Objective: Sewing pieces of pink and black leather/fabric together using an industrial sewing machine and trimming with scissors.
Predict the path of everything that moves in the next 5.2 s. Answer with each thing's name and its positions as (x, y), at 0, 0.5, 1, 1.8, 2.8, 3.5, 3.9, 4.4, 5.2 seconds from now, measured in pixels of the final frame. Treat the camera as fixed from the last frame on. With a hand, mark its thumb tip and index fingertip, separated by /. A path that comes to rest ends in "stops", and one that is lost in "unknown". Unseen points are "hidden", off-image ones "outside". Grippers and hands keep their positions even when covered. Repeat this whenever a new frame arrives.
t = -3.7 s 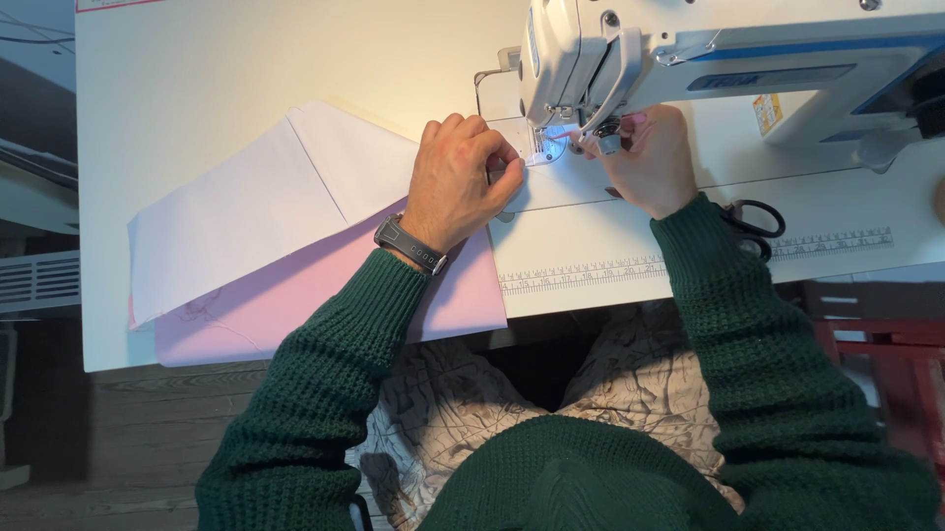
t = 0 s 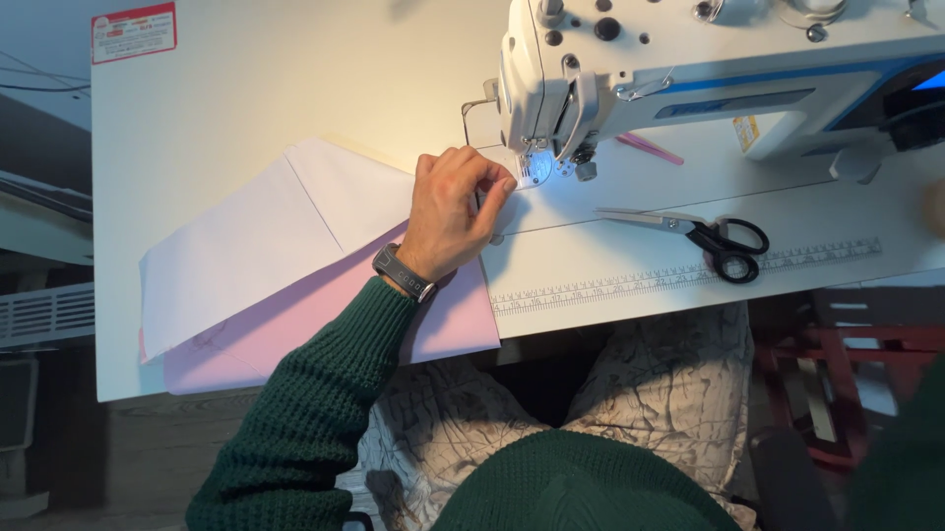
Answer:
black-handled scissors: (700, 232) (700, 232) (700, 232) (750, 242) (854, 364) stops
left hand: (515, 179)/(506, 185) (519, 188)/(510, 193) (507, 207)/(492, 210) (533, 361)/(518, 344) (519, 367)/(517, 350) (499, 222)/(494, 223) (521, 297)/(504, 303) (501, 268)/(493, 274) (512, 301)/(503, 295)

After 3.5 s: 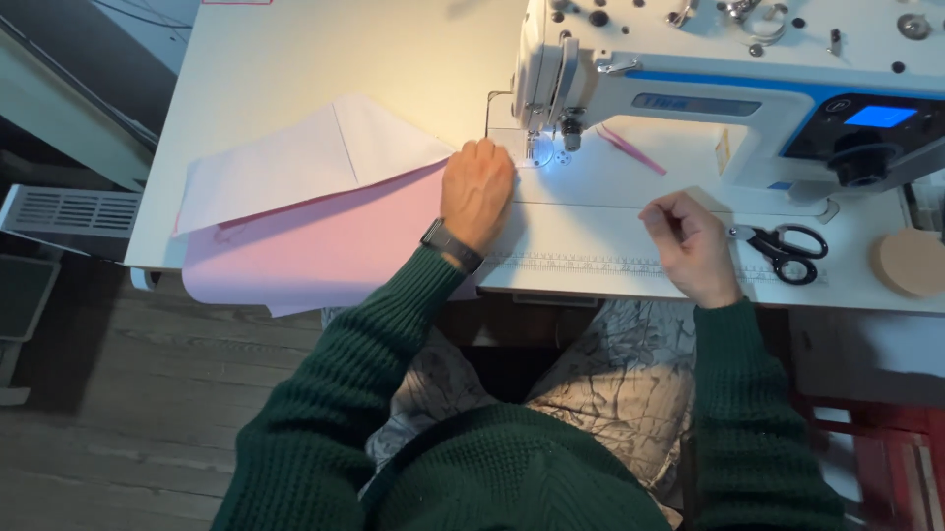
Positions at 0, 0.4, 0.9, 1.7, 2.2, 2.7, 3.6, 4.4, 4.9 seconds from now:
left hand: (502, 174)/(497, 173) (506, 224)/(491, 228) (495, 207)/(488, 210) (498, 232)/(491, 226) (521, 158)/(519, 157) (504, 137)/(502, 140) (509, 135)/(505, 138) (507, 116)/(512, 112) (527, 149)/(520, 143)
right hand: (642, 214)/(639, 221) (613, 191)/(629, 188) (610, 237)/(625, 215) (587, 315)/(577, 307) (588, 370)/(598, 368) (653, 264)/(656, 255) (701, 202)/(717, 191) (647, 198)/(664, 183) (654, 206)/(667, 197)

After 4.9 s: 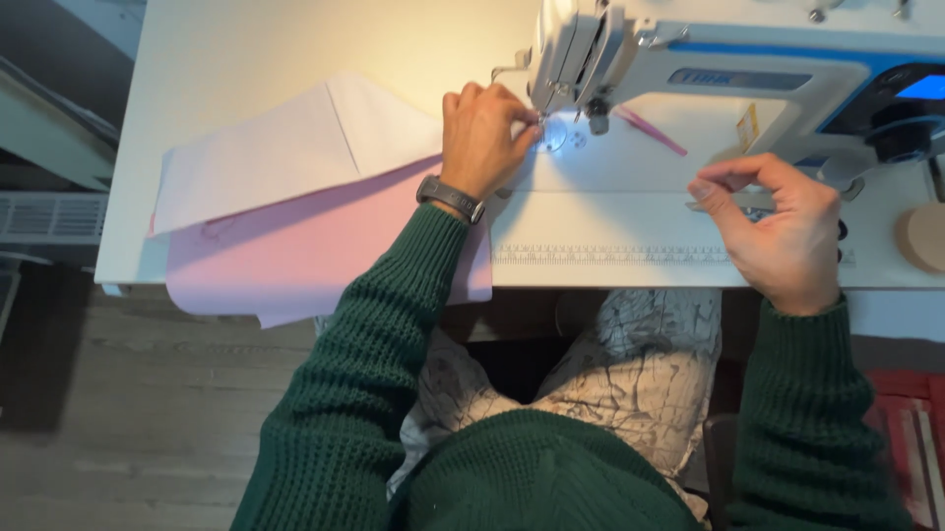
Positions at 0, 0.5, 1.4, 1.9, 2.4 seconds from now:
folded pink fabric with white backing: (325, 198) (325, 198) (325, 198) (323, 214) (370, 211)
left hand: (540, 129)/(532, 124) (497, 96)/(492, 102) (407, 35)/(396, 17) (471, 235)/(472, 176) (517, 257)/(514, 171)
right hand: (696, 190)/(709, 178) (709, 185)/(725, 174) (822, 189)/(853, 170) (462, 356)/(460, 290) (518, 347)/(521, 284)

